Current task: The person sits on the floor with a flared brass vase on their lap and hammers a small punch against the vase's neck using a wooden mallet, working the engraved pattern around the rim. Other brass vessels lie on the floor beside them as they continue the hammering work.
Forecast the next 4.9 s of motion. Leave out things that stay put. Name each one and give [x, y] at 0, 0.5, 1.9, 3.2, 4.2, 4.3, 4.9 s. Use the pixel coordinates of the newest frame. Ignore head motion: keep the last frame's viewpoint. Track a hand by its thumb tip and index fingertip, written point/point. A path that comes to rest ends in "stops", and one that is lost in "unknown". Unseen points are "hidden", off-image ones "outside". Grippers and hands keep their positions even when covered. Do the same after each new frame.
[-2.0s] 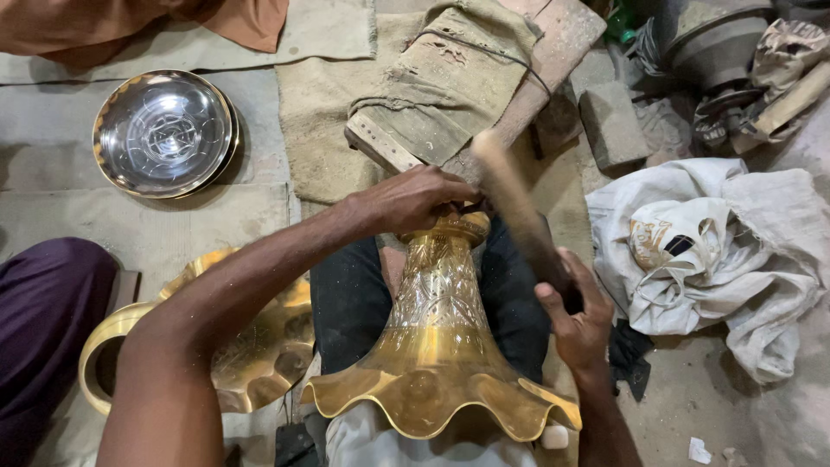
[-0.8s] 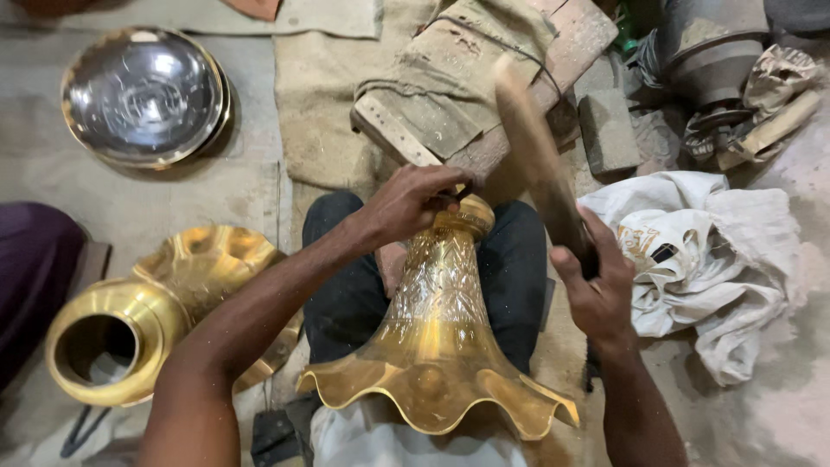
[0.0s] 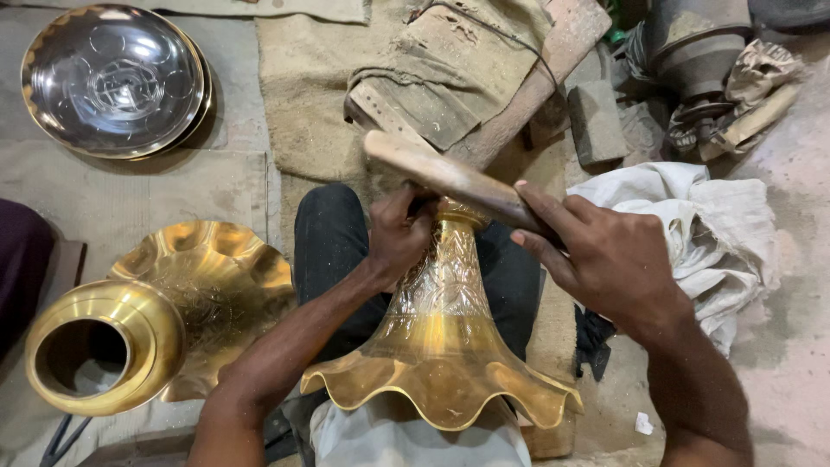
wooden mallet stick: [460, 184] [451, 178] [545, 184] [534, 229] [541, 191] [547, 189] [508, 166]
small dark metal punch: [425, 201] [422, 202] [467, 198] [475, 212] [460, 189] [465, 189] [446, 178]
left hand: [429, 198]/[437, 193] [441, 203]/[434, 188] [453, 208]/[473, 200] [460, 216]/[487, 208] [453, 193]/[475, 191] [448, 194]/[476, 189] [438, 190]/[451, 171]
right hand: [521, 247]/[527, 188] [518, 241]/[522, 180] [558, 265]/[585, 230] [548, 247]/[559, 237] [532, 233]/[554, 229] [535, 226]/[557, 224] [557, 203]/[556, 169]

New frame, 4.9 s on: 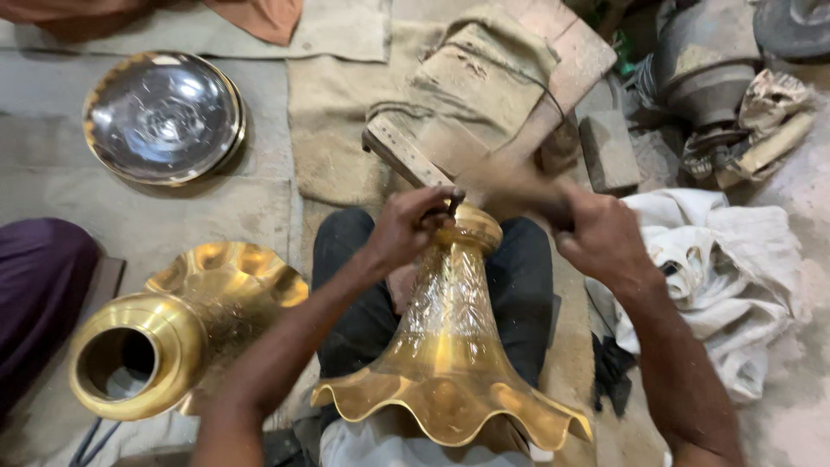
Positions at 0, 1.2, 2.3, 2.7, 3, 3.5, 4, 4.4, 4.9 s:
wooden mallet stick: [512, 192] [559, 220] [588, 211] [579, 216] [547, 229] [523, 227] [538, 228] [529, 233] [538, 235]
small dark metal punch: [454, 202] [400, 191] [493, 212] [500, 216] [494, 219] stops
left hand: [446, 214]/[458, 196] [413, 203]/[407, 179] [484, 222]/[508, 210] [487, 228]/[513, 213] [482, 231]/[507, 211] [487, 229]/[509, 213] [485, 230]/[505, 217] [492, 233]/[511, 217] [483, 232]/[501, 220]
right hand: [560, 227]/[559, 194] [533, 270]/[556, 266] [547, 280]/[585, 261] [560, 289]/[596, 257] [545, 302]/[578, 262] [535, 298]/[560, 258] [547, 296]/[574, 260] [536, 302]/[558, 262] [543, 304]/[561, 275]

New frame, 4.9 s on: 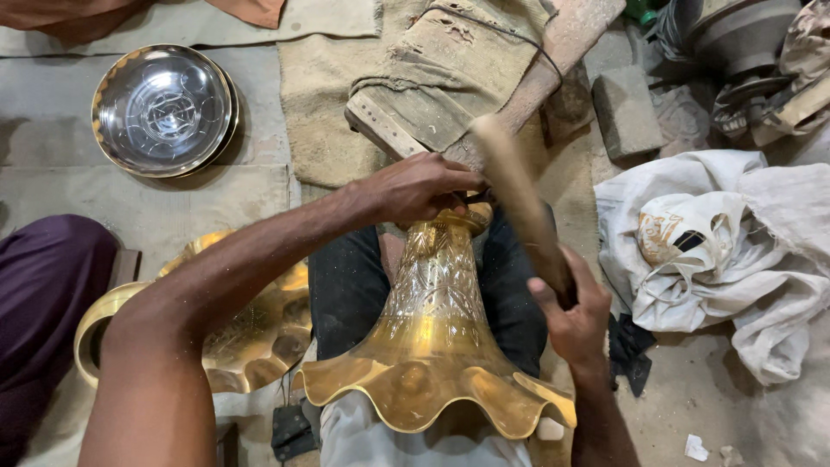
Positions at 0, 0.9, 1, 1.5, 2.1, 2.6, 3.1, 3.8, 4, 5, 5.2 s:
wooden mallet stick: [524, 210] [530, 217] [547, 209] [528, 213] [502, 195] [494, 185] [461, 176] [509, 167] [478, 189] [499, 190] [489, 202]
small dark metal punch: [473, 198] [481, 195] [488, 194] [485, 198] [452, 194] [432, 184] [428, 188] [443, 188] stops
left hand: [464, 209]/[484, 195] [473, 199]/[489, 195] [477, 200]/[488, 197] [478, 206]/[491, 196] [452, 201]/[468, 184] [430, 192]/[440, 173] [431, 190]/[439, 177] [433, 201]/[449, 181] [440, 198]/[452, 179] [436, 202]/[452, 179] [435, 194]/[459, 178]
right hand: [528, 284]/[550, 252] [524, 289]/[544, 257] [537, 285]/[553, 255] [527, 288]/[547, 255] [537, 261]/[556, 224] [527, 256]/[559, 207] [506, 230]/[524, 181] [531, 249]/[561, 201] [514, 254]/[538, 214] [520, 258]/[549, 213] [518, 261]/[537, 221]

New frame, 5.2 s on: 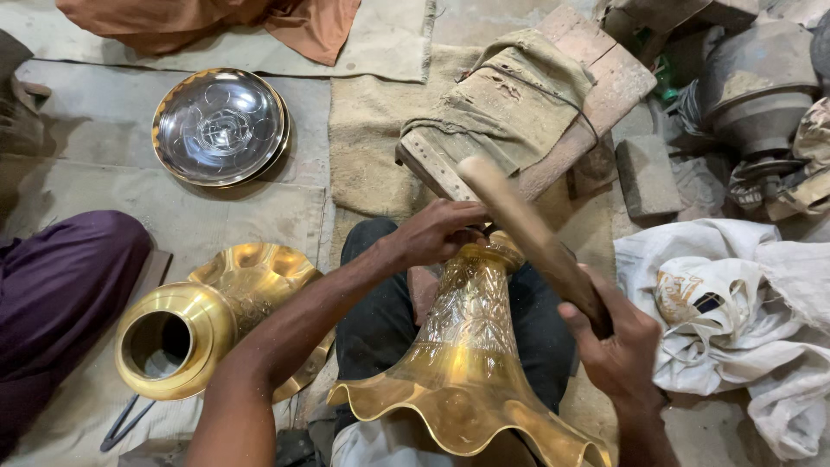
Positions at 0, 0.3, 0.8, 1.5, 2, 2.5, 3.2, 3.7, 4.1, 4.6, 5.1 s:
wooden mallet stick: [537, 243] [576, 234] [558, 234] [539, 242] [562, 237] [531, 215] [494, 191] [479, 215] [478, 183] [478, 218] [478, 222]
small dark metal punch: [488, 228] [493, 225] [494, 224] [497, 231] [481, 224] [472, 226] [458, 218] [455, 225] [453, 218] [453, 226] [450, 226]
left hand: [481, 230]/[507, 217] [482, 237]/[504, 218] [478, 229]/[503, 220] [493, 232]/[517, 225] [476, 227]/[491, 221] [472, 232]/[481, 222] [453, 222]/[472, 210] [465, 225]/[475, 221] [453, 218]/[471, 209] [457, 219]/[469, 221] [460, 224]/[471, 222]
right hand: [562, 301]/[582, 265] [574, 297]/[603, 260] [561, 299]/[584, 267] [557, 309]/[582, 278] [572, 308]/[599, 272] [561, 287]/[587, 242] [542, 268]/[563, 212] [524, 276]/[536, 226] [523, 262]/[551, 209] [521, 283]/[533, 233] [518, 282]/[536, 236]

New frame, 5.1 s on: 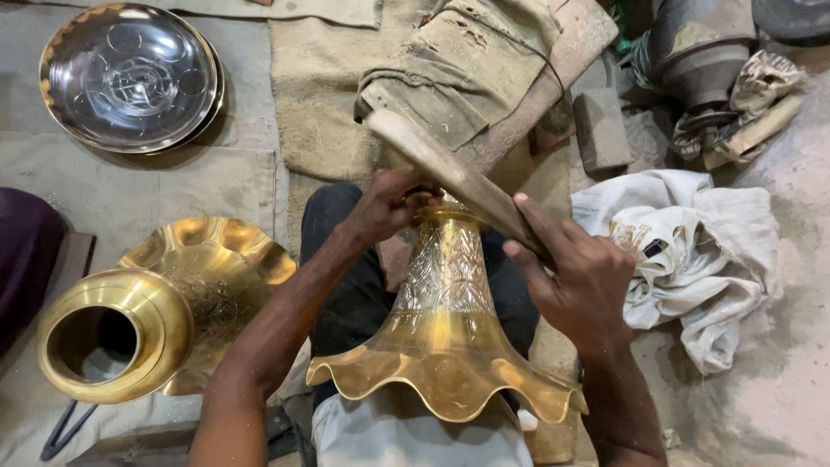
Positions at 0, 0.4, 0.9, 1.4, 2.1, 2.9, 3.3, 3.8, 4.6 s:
flared engraved brass vase: [444, 315] [444, 315] [444, 315] [444, 315] [444, 315] [444, 315] [444, 315] [444, 315] [462, 311]
wooden mallet stick: [460, 184] [461, 187] [476, 185] [487, 176] [592, 173] [473, 134] [442, 176] [552, 215] [548, 273]
small dark metal punch: [424, 189] [423, 191] [432, 186] [441, 182] [457, 190] [412, 185] [405, 190] [306, 259] [299, 309]
left hand: [434, 186]/[446, 184] [438, 190]/[448, 183] [429, 183]/[452, 174] [437, 188]/[454, 178] [447, 199]/[467, 187] [422, 188]/[431, 175] [425, 196]/[424, 188] [328, 272]/[318, 252] [330, 330]/[303, 296]
right hand: [503, 245]/[522, 196] [503, 254]/[519, 207] [515, 256]/[540, 211] [518, 252]/[539, 208] [572, 251]/[618, 218] [525, 225]/[553, 163] [496, 228]/[501, 168] [559, 290]/[572, 259] [528, 311]/[521, 311]

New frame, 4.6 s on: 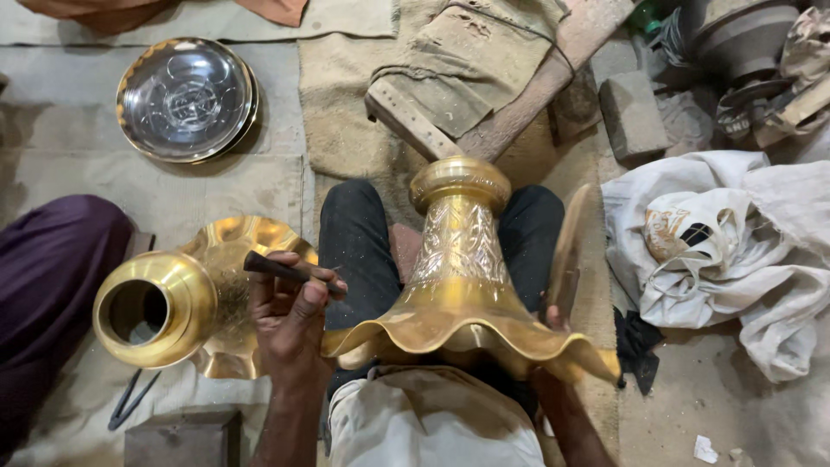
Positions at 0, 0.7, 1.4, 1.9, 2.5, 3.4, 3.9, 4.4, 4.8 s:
wooden mallet stick: [567, 259] [616, 176] [536, 163] [539, 168] [586, 137] [569, 160] [575, 163] [530, 187] [575, 167]
small dark metal punch: [288, 271] [485, 162] [487, 167] [486, 166] [493, 167] [493, 169] [495, 170] [492, 172] [503, 168]
left hand: [315, 291]/[293, 260] [490, 174]/[506, 149] [488, 174]/[500, 157] [489, 175]/[503, 158] [475, 181]/[500, 157] [470, 177]/[504, 162] [479, 182]/[507, 165] [482, 177]/[507, 169] [488, 169]/[513, 164]
right hand: [545, 300]/[539, 301] [600, 249]/[625, 230] [558, 224]/[578, 185] [561, 237]/[592, 192] [576, 223]/[614, 182] [567, 236]/[600, 202] [560, 242]/[585, 207] [542, 254]/[564, 223] [569, 245]/[597, 210]

